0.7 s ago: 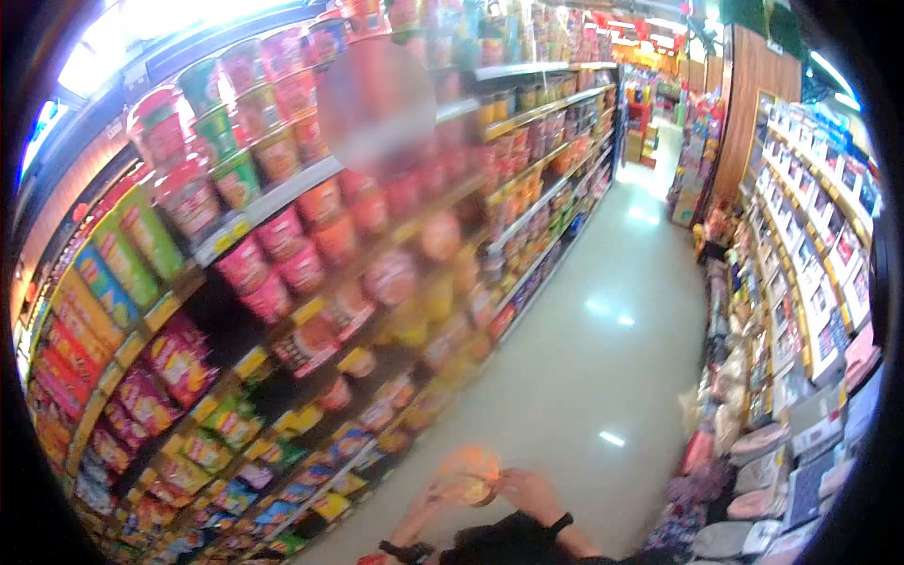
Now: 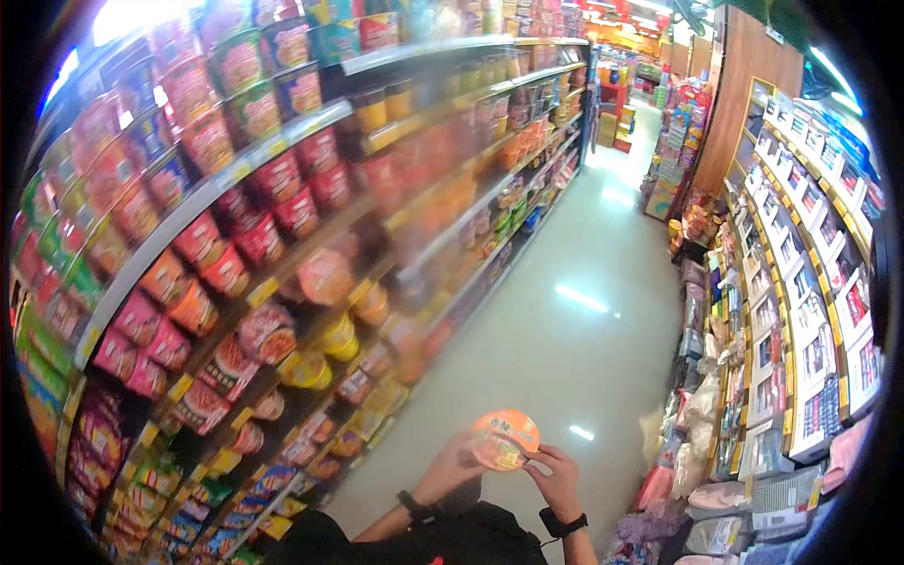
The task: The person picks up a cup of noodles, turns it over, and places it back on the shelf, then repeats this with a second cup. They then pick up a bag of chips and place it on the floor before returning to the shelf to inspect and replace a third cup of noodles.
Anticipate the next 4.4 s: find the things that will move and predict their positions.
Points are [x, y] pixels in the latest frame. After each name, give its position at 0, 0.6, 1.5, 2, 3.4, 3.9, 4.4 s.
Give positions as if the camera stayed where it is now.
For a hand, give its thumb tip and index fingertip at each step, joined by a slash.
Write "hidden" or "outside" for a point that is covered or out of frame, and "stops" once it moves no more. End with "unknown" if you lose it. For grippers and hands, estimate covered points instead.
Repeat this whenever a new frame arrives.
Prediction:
orange instant noodle cup: [504, 441] [545, 294] [535, 184] [501, 164] [492, 170] stops
left hand: [490, 464]/[477, 433] [531, 304]/[521, 284] [522, 190]/[518, 188] [502, 160]/[494, 166] [561, 208]/[555, 208] [618, 230]/[617, 234] [605, 222]/[603, 224]
right hand: [528, 465]/[531, 453] [558, 308]/[563, 299] [548, 176]/[548, 172] [516, 159]/[513, 155] [530, 161]/[523, 160] [592, 195]/[592, 196] [583, 200]/[583, 201]

